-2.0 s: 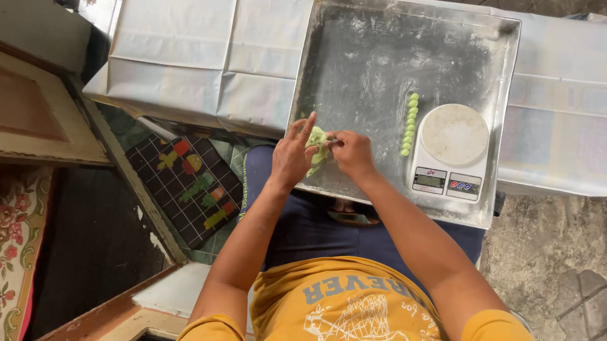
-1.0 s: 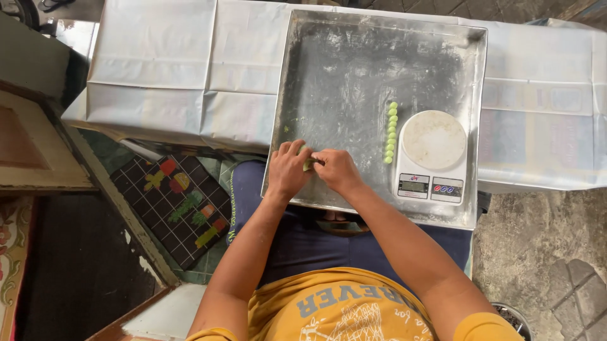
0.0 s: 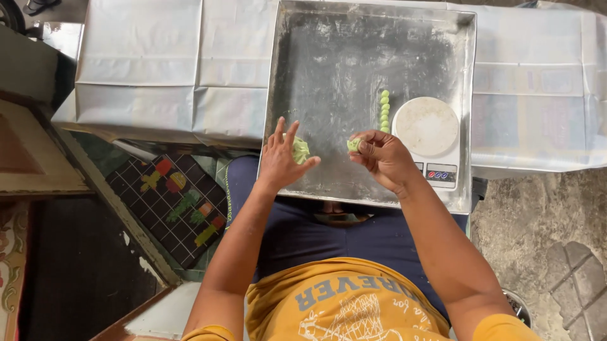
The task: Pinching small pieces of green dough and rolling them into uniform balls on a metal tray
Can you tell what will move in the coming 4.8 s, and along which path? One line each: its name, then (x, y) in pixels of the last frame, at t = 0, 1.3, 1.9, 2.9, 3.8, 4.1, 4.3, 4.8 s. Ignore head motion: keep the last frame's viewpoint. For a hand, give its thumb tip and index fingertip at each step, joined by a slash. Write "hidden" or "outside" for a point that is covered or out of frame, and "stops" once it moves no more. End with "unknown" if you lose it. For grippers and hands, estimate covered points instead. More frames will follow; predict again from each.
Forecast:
small piece of green dough: (353, 145) (334, 149) hidden (435, 135) (434, 137) (427, 137) (387, 151) (376, 157)
left hand: (320, 162)/(297, 124) (329, 144)/(333, 147) (335, 163)/(335, 163) (290, 150)/(286, 149) (290, 151)/(288, 149) (287, 147)/(288, 143) (331, 162)/(332, 152) (351, 164)/(354, 164)
right hand: (362, 143)/(360, 141) (340, 147)/(341, 141) (333, 163)/(332, 160) (431, 136)/(440, 133) (435, 143)/(437, 135) (427, 139)/(431, 134) (393, 149)/(395, 148) (357, 168)/(358, 161)

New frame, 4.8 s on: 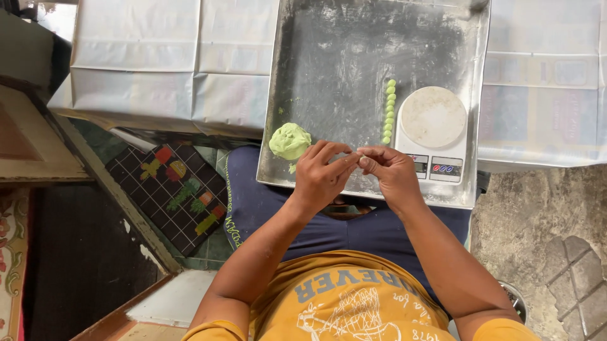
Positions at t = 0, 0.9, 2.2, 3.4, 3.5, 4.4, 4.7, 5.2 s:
small piece of green dough: (381, 149) (358, 161) (436, 128) (438, 135) (439, 135) (335, 152) (335, 154) (335, 157)
left hand: (356, 156)/(359, 156) (353, 161)/(353, 161) (289, 143)/(288, 144) (275, 145)/(277, 135) (273, 144)/(274, 133) (337, 141)/(359, 142) (345, 132)/(350, 138) (328, 129)/(344, 125)
right hand: (361, 160)/(362, 153) (358, 162)/(360, 156) (434, 129)/(436, 126) (448, 132)/(452, 131) (458, 128)/(455, 128) (345, 167)/(337, 155) (340, 140)/(336, 139) (337, 169)/(332, 163)

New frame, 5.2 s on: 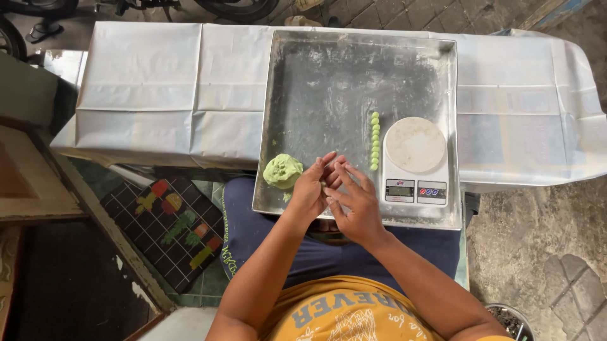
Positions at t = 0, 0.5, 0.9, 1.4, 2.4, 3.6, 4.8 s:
left hand: (319, 158)/(333, 154) (303, 156)/(337, 149) (301, 155)/(348, 144) (301, 165)/(354, 151) (296, 167)/(345, 159) (329, 180)/(374, 171) (311, 241)/(342, 168)
right hand: (328, 195)/(324, 189) (330, 185)/(326, 178) (294, 238)/(294, 176) (303, 275)/(290, 200) (310, 254)/(307, 186) (306, 276)/(294, 203) (318, 247)/(319, 178)

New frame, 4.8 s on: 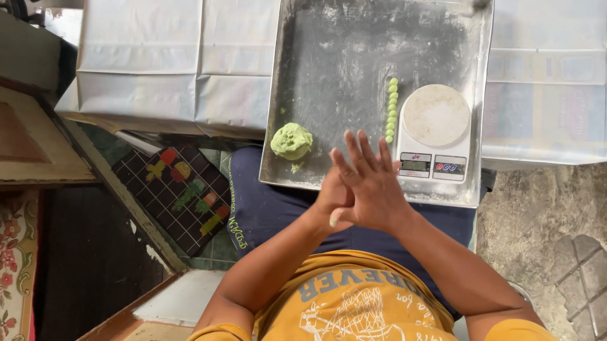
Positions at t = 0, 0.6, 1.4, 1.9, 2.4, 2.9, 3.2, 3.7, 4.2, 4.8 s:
left hand: (321, 219)/(357, 141) (319, 234)/(321, 157) (331, 144)/(384, 141) (341, 146)/(386, 138) (315, 186)/(355, 123) (333, 190)/(342, 140) (322, 145)/(381, 136) (324, 142)/(383, 134) (324, 148)/(381, 141) (316, 224)/(310, 148)
right hand: (327, 224)/(331, 151) (318, 246)/(314, 175) (338, 230)/(337, 158) (335, 225)/(338, 152) (328, 225)/(333, 151) (319, 242)/(313, 172) (313, 260)/(300, 188) (315, 258)/(301, 182) (313, 255)/(300, 181) (325, 233)/(321, 155)

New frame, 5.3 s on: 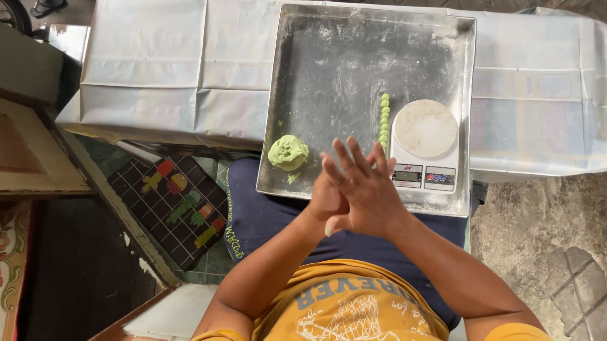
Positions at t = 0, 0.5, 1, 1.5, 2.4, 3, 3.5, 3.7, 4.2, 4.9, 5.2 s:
left hand: (312, 235)/(312, 156) (321, 228)/(324, 154) (324, 138)/(377, 142) (307, 133)/(363, 125) (307, 197)/(332, 134) (312, 146)/(368, 138) (305, 175)/(346, 119) (321, 163)/(371, 130) (312, 233)/(315, 156) (326, 168)/(373, 135) (316, 230)/(326, 162)
right hand: (324, 232)/(321, 161) (332, 233)/(322, 167) (381, 181)/(376, 135) (327, 226)/(334, 166) (309, 232)/(314, 156) (321, 235)/(318, 164) (325, 234)/(324, 163) (322, 231)/(327, 154) (314, 244)/(311, 173) (315, 251)/(309, 182) (317, 254)/(314, 180)

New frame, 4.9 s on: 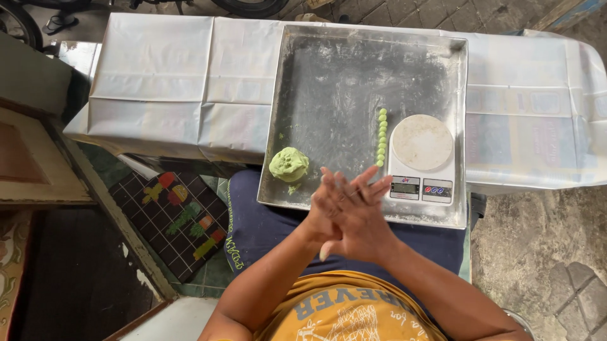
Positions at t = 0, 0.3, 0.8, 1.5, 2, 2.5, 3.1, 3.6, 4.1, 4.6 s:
small piece of green dough: hidden hidden hidden hidden hidden hidden (339, 184) (341, 191) (381, 170) (379, 173)
left hand: (326, 181)/(371, 150) (316, 241)/(326, 175) (311, 253)/(315, 177) (298, 179)/(346, 146) (319, 170)/(372, 169) (310, 202)/(342, 171) (314, 149)/(354, 140) (311, 150)/(355, 144) (285, 156)/(319, 147) (288, 159)/(314, 150)
right hand: (315, 261)/(310, 194) (317, 264)/(314, 192) (316, 260)/(317, 187) (322, 259)/(319, 190) (321, 258)/(319, 187) (322, 257)/(321, 177) (346, 188)/(351, 174) (339, 194)/(342, 183) (381, 170)/(387, 163) (379, 174)/(389, 166)

